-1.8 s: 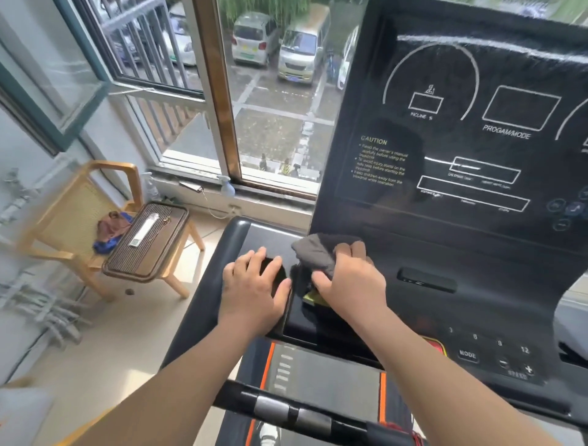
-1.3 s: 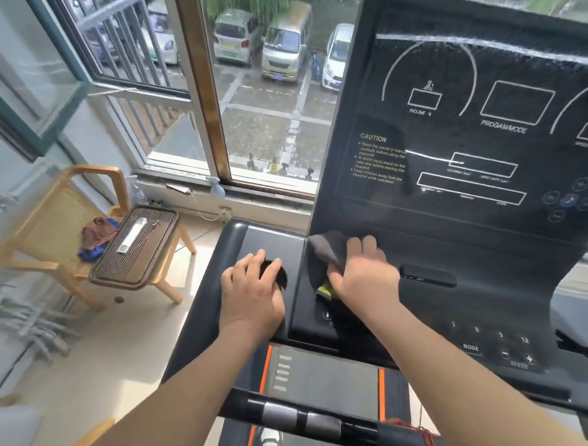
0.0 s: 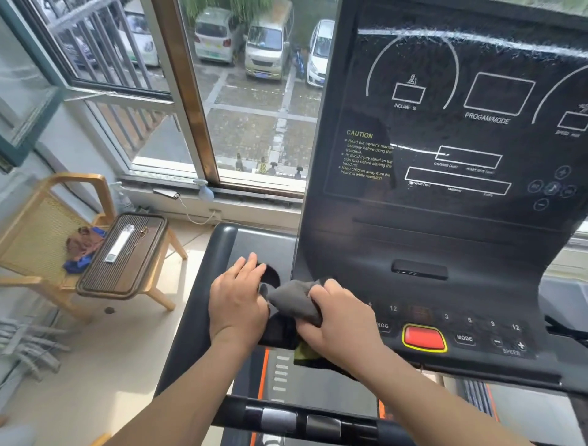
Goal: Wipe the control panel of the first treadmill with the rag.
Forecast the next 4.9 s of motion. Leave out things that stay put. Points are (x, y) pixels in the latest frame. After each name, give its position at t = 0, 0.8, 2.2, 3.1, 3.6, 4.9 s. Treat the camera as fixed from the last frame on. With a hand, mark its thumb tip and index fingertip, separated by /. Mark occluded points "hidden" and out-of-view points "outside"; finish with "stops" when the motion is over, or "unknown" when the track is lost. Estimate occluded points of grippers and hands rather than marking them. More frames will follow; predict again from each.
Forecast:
dark gray rag with green patch: (296, 305) (289, 314) (467, 279) (437, 344) (309, 315) (321, 341)
left hand: (253, 301)/(262, 271) (248, 299)/(264, 276) (381, 276)/(389, 263) (330, 304)/(344, 295) (276, 292)/(279, 287) (277, 294)/(280, 291)
right hand: (300, 316)/(313, 306) (304, 315)/(298, 299) (486, 279)/(465, 259) (446, 324)/(449, 310) (324, 315)/(324, 304) (332, 343)/(328, 327)

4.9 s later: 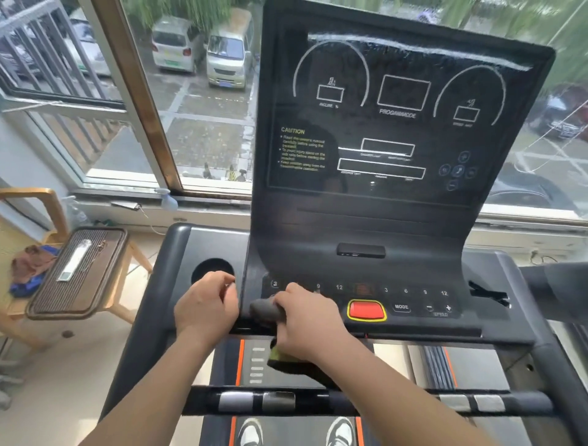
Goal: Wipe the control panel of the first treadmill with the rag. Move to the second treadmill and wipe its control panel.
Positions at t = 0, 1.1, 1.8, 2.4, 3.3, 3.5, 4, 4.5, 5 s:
dark gray rag with green patch: (271, 322) (412, 305) (387, 313) (323, 301) outside outside hidden hidden hidden
left hand: (230, 285)/(234, 282) (376, 294)/(384, 292) (333, 299)/(339, 295) (281, 277)/(285, 274) outside outside unknown
right hand: (280, 322)/(278, 309) (419, 294)/(410, 278) (388, 284)/(387, 283) (316, 275)/(309, 271) outside outside unknown

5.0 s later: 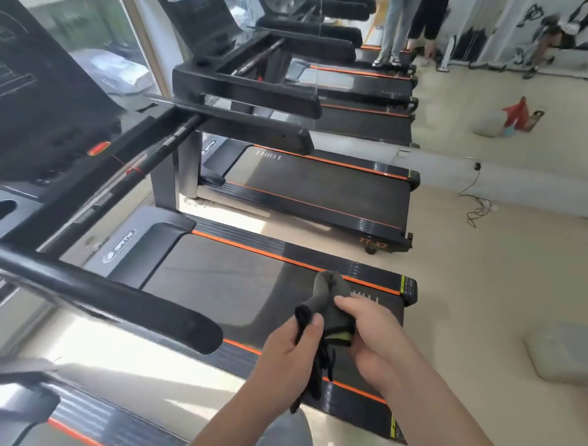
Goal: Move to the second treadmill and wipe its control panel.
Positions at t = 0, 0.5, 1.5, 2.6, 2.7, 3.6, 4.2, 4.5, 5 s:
dark gray rag with green patch: (326, 322) (291, 170) (100, 110) outside outside outside outside outside outside
left hand: (319, 311)/(331, 323) (292, 151)/(291, 152) (74, 98)/(87, 105) outside outside outside outside outside outside
right hand: (337, 305)/(326, 299) (310, 132)/(293, 148) (100, 92)/(98, 96) outside outside outside outside outside outside

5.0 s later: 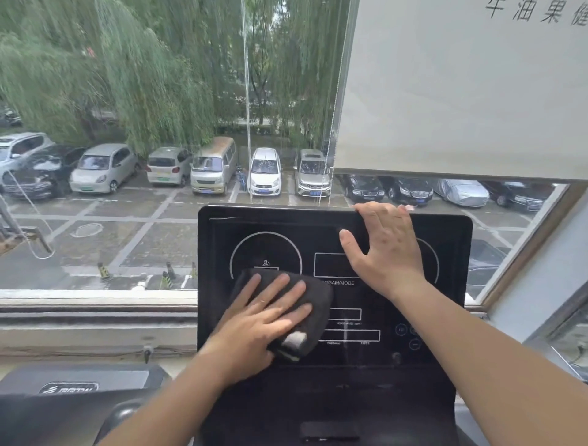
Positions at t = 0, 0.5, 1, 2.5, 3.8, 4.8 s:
dark gray rag with green patch: (289, 311) (278, 317) (336, 285) (443, 307) (426, 306) (426, 354)
left hand: (262, 341)/(304, 301) (251, 352)/(292, 308) (317, 323)/(354, 269) (423, 331)/(469, 307) (394, 320)/(431, 293) (407, 390)/(444, 352)
right hand: (345, 233)/(356, 212) (347, 232)/(358, 212) (459, 214)/(445, 219) (481, 214)/(452, 208) (472, 233)/(468, 208) (463, 308)/(432, 312)

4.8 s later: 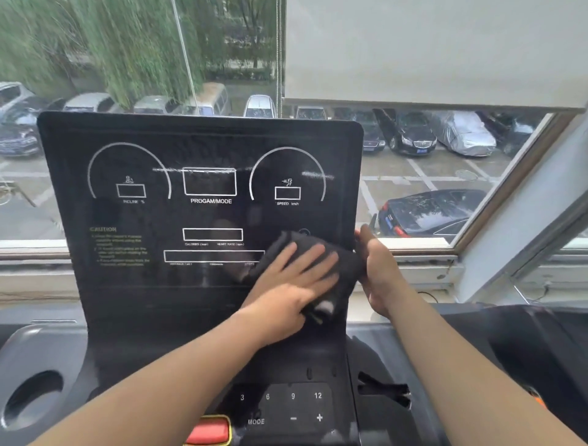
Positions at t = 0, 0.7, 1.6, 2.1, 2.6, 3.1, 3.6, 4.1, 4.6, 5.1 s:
dark gray rag with green patch: (314, 274) (299, 271) (246, 215) (200, 230) (166, 250) (168, 261) (111, 248) (131, 260) (142, 303) (174, 313)
left hand: (291, 307)/(332, 272) (277, 294)/(318, 270) (219, 245)/(251, 204) (166, 263)/(198, 218) (125, 284)/(166, 242) (129, 284)/(177, 260) (86, 286)/(113, 236) (101, 301)/(139, 256) (112, 351)/(149, 304) (144, 325)/(177, 305)
right hand: (359, 229)/(332, 235) (354, 231)/(344, 231) (355, 231)/(350, 229) (356, 232)/(355, 229) (356, 232)/(356, 230) (352, 237)/(355, 231) (227, 159)/(234, 119) (201, 153)/(226, 114) (194, 153)/(229, 113) (331, 277)/(352, 272)

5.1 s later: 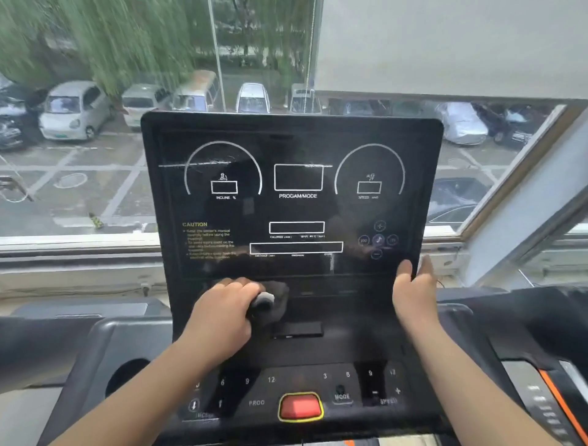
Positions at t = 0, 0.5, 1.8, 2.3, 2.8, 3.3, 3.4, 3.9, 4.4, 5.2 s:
dark gray rag with green patch: (265, 302) (391, 297) (373, 293) (274, 294) (200, 318) (206, 350) (227, 355) (251, 383) (224, 382) (191, 400)
left hand: (241, 313)/(266, 294) (372, 303)/(382, 290) (366, 297)/(363, 292) (256, 298)/(259, 294) (180, 342)/(194, 318) (195, 360)/(195, 349) (219, 367)/(217, 349) (247, 390)/(244, 371) (228, 408)/(218, 378) (159, 370)/(145, 392)
right hand: (404, 264)/(418, 259) (415, 273)/(407, 277) (413, 271)/(405, 270) (371, 292)/(374, 280) (281, 341)/(268, 339) (291, 364)/(279, 360) (298, 367)/(286, 362) (312, 377)/(301, 373) (269, 385)/(255, 384) (190, 413)/(196, 374)

